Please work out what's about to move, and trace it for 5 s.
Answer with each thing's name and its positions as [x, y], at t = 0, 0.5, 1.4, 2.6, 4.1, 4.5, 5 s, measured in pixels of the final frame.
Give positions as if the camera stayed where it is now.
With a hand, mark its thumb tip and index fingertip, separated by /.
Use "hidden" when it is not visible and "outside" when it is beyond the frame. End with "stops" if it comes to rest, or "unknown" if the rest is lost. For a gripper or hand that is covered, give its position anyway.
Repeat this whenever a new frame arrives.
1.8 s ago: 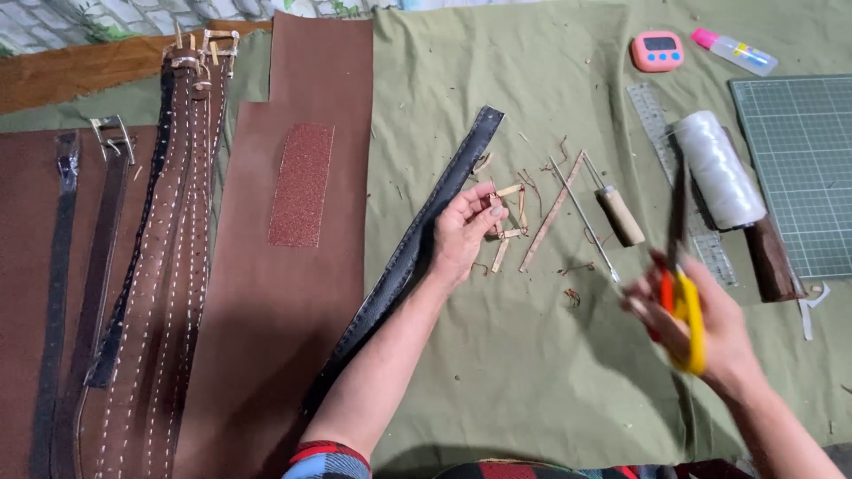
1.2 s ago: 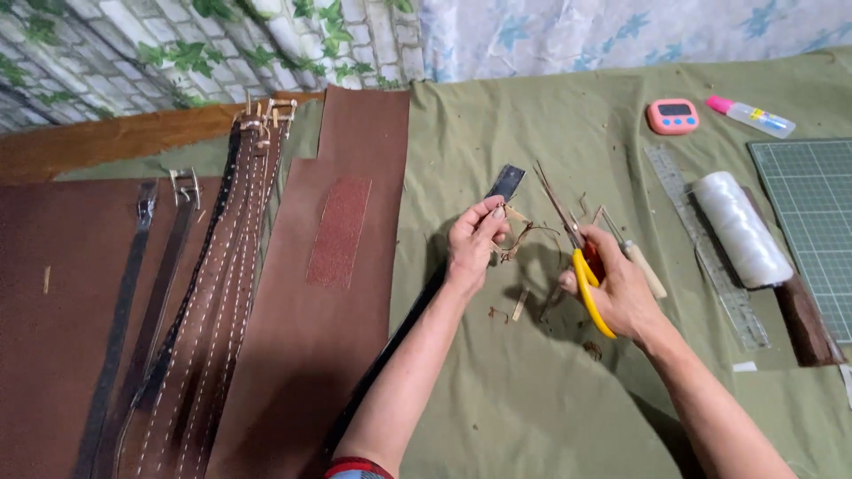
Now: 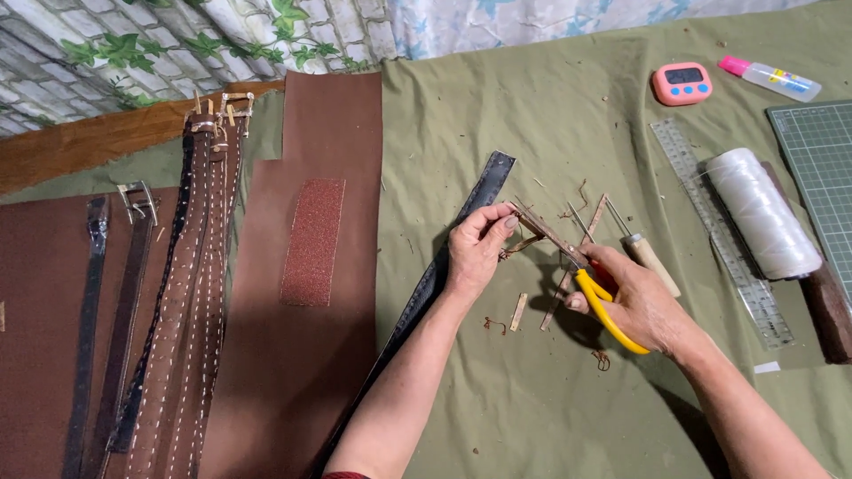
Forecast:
scissors with yellow and red handles: [580, 265] [581, 267] [579, 266] [601, 255] [621, 243] [560, 285] [557, 289]
rectangular wooden buckle frame: [516, 232] [519, 229] [517, 234] [516, 235] [556, 258] [511, 214] [510, 212]
left hand: [514, 217]/[511, 209] [514, 220]/[510, 212] [510, 222]/[508, 213] [502, 215]/[500, 208] [540, 236]/[538, 226] [484, 206]/[475, 198] [479, 211]/[465, 199]
right hand: [566, 303]/[576, 253] [565, 301]/[574, 255] [563, 302]/[572, 258] [596, 284]/[588, 253] [602, 272]/[616, 231] [566, 318]/[544, 299] [560, 308]/[554, 319]

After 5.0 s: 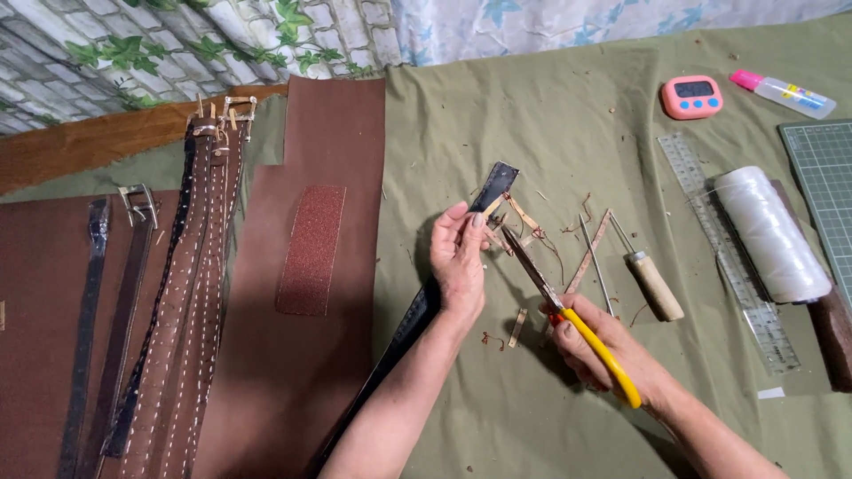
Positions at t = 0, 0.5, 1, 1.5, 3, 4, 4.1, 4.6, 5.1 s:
scissors with yellow and red handles: [555, 303] [554, 300] [556, 296] [556, 296] [566, 295] [619, 261] [612, 265] [594, 282] [586, 291]
rectangular wooden buckle frame: [510, 222] [521, 224] [524, 224] [524, 227] [530, 230] [563, 272] [560, 278] [514, 262] [501, 244]
left hand: [478, 220]/[465, 208] [490, 223]/[477, 211] [495, 225]/[483, 214] [497, 224]/[486, 215] [502, 226]/[497, 217] [542, 252]/[542, 231] [558, 263]/[554, 240] [520, 239]/[520, 232] [516, 236]/[515, 228]
right hand: [557, 324]/[552, 334] [554, 321]/[545, 328] [557, 318]/[539, 319] [554, 321]/[538, 316] [561, 314]/[547, 316] [583, 295]/[602, 260] [578, 300]/[596, 264] [596, 313]/[579, 292] [584, 325]/[583, 294]

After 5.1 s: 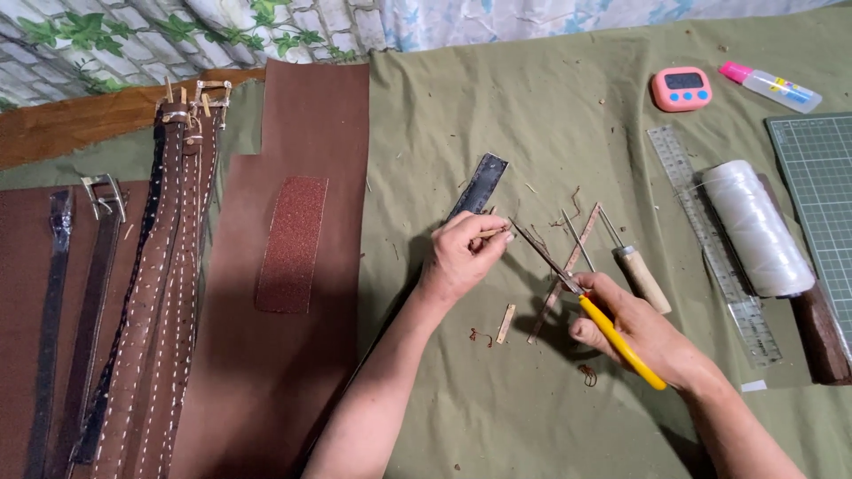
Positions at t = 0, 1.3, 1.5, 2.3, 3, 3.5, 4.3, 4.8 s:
scissors with yellow and red handles: [575, 289] [583, 279] [561, 288] [551, 297] [557, 290] [557, 290] [609, 259] [603, 261]
rectangular wooden buckle frame: [490, 241] [487, 234] [485, 229] [499, 231] [501, 234] [507, 237] [530, 266] [541, 274]
left hand: [505, 233]/[504, 225] [480, 211]/[480, 201] [469, 208]/[468, 201] [476, 215]/[478, 197] [483, 221]/[485, 202] [491, 225]/[491, 210] [510, 235]/[509, 222] [535, 249]/[533, 238]
right hand: [573, 323]/[572, 291] [582, 308]/[563, 290] [571, 315]/[555, 322] [567, 317]/[536, 321] [572, 306]/[539, 313] [571, 309]/[542, 314] [578, 287]/[588, 253] [571, 302]/[584, 260]

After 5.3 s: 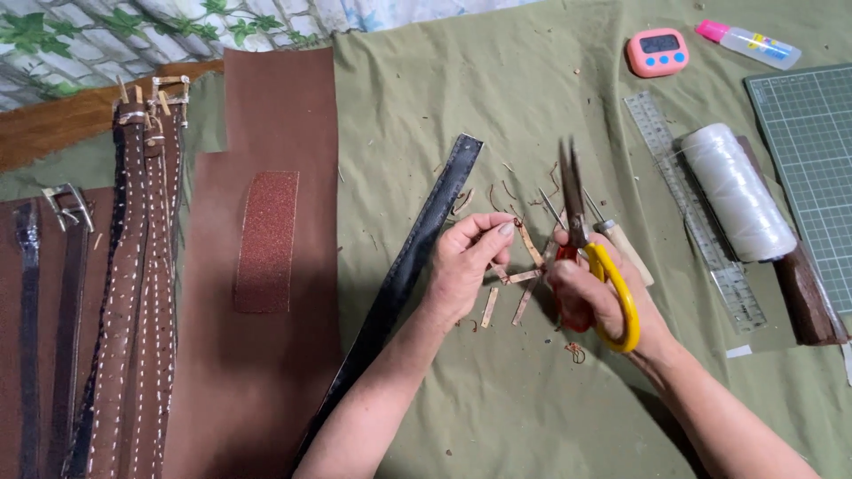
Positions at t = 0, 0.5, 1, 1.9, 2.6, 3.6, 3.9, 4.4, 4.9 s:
scissors with yellow and red handles: [580, 237] [550, 269] [545, 278] [545, 277] [548, 287] [545, 288] [544, 288] [550, 290] [582, 237]
rectangular wooden buckle frame: [515, 251] [469, 246] [472, 251] [470, 248] [457, 239] [470, 249] [471, 249] [470, 249] [506, 257]
left hand: [509, 227]/[509, 218] [469, 214]/[472, 210] [478, 221]/[479, 217] [475, 220]/[475, 217] [458, 205]/[461, 206] [468, 208]/[479, 214] [467, 209]/[481, 214] [468, 209]/[480, 215] [497, 219]/[507, 222]
right hand: [556, 274]/[556, 242] [567, 306]/[543, 296] [549, 312]/[533, 292] [542, 305]/[527, 283] [591, 297]/[530, 314] [587, 307]/[526, 317] [583, 305]/[526, 316] [566, 304]/[537, 316] [555, 284]/[558, 237]

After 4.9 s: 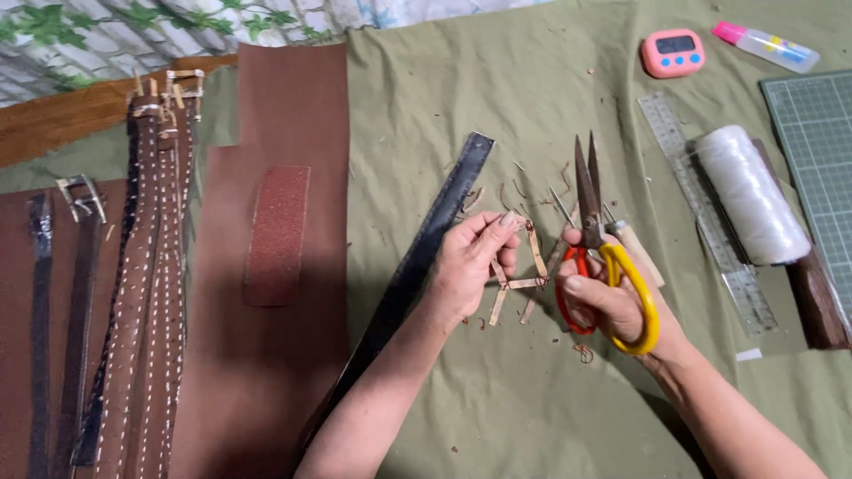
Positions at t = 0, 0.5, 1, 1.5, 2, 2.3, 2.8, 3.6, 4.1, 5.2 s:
scissors with yellow and red handles: [594, 237] [600, 235] [627, 221] [620, 227] [580, 272] [555, 289] [550, 292] [562, 278] [559, 281] [594, 250]
rectangular wooden buckle frame: [516, 255] [541, 265] [560, 242] [503, 217] [468, 217] [447, 206] [464, 209] [510, 206] [523, 216] [496, 211]
left hand: [509, 217]/[518, 220] [536, 234]/[541, 226] [545, 258]/[544, 260] [513, 235]/[523, 232] [488, 234]/[500, 223] [470, 230]/[475, 212] [481, 232]/[488, 216] [485, 220]/[489, 212] [495, 219]/[489, 198] [472, 203]/[474, 199]
right hand: [566, 283]/[569, 236] [564, 283]/[573, 235] [586, 261]/[595, 219] [583, 262]/[589, 223] [551, 315]/[562, 258] [534, 333]/[549, 274] [530, 328]/[542, 281] [546, 314]/[553, 271] [548, 310]/[549, 274] [575, 277]/[607, 229]

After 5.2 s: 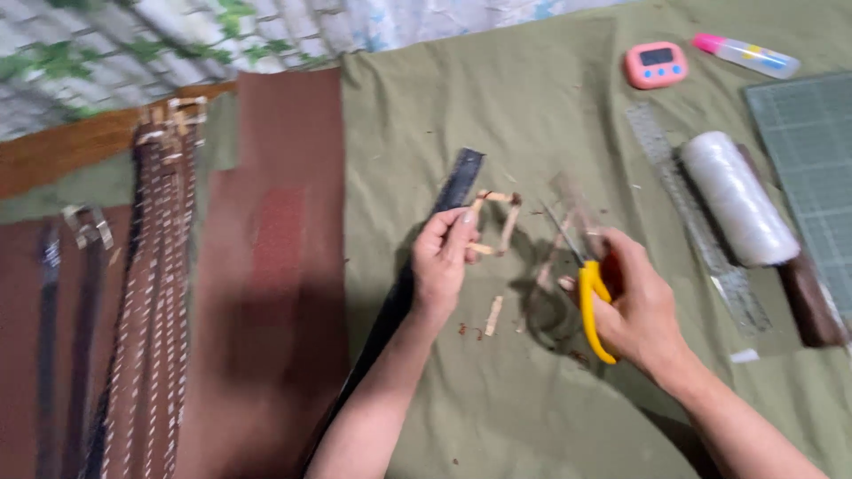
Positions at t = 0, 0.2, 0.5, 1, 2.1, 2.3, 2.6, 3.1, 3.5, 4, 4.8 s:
scissors with yellow and red handles: [587, 259] [592, 265] [628, 310] [643, 322] [689, 347] [681, 344] stops
rectangular wooden buckle frame: [493, 224] [489, 241] [491, 245] [491, 249] [538, 327] [538, 327] [538, 327] [537, 326] [538, 328] [551, 350] [561, 410]
black leather strap: [401, 293] [401, 293] [401, 293] [401, 293] [401, 293] [396, 318] [393, 326] [405, 325] [344, 391] [338, 409] [344, 402]
small wooden loop tied with wire: [469, 214] [469, 214] [469, 214] [469, 214] [469, 214] [469, 214] [469, 214] [469, 214] [499, 319] [501, 320] [505, 324]
left hand: [468, 216]/[470, 213] [476, 223]/[476, 220] [492, 234]/[488, 226] [493, 242]/[489, 228] [465, 331]/[458, 315] [383, 351]/[361, 332] [391, 373]/[362, 354] [388, 407]/[373, 366] [278, 448]/[286, 404] [283, 454]/[273, 420] [499, 330]/[496, 326]
right hand: [570, 286]/[600, 238] [583, 298]/[598, 249] [635, 346]/[637, 303] [646, 360]/[651, 315] [699, 401]/[704, 343] [718, 387]/[730, 341] [617, 381]/[621, 335] [561, 354]/[561, 323] [561, 322]/[559, 297] [571, 334]/[569, 308] [580, 408]/[582, 381]

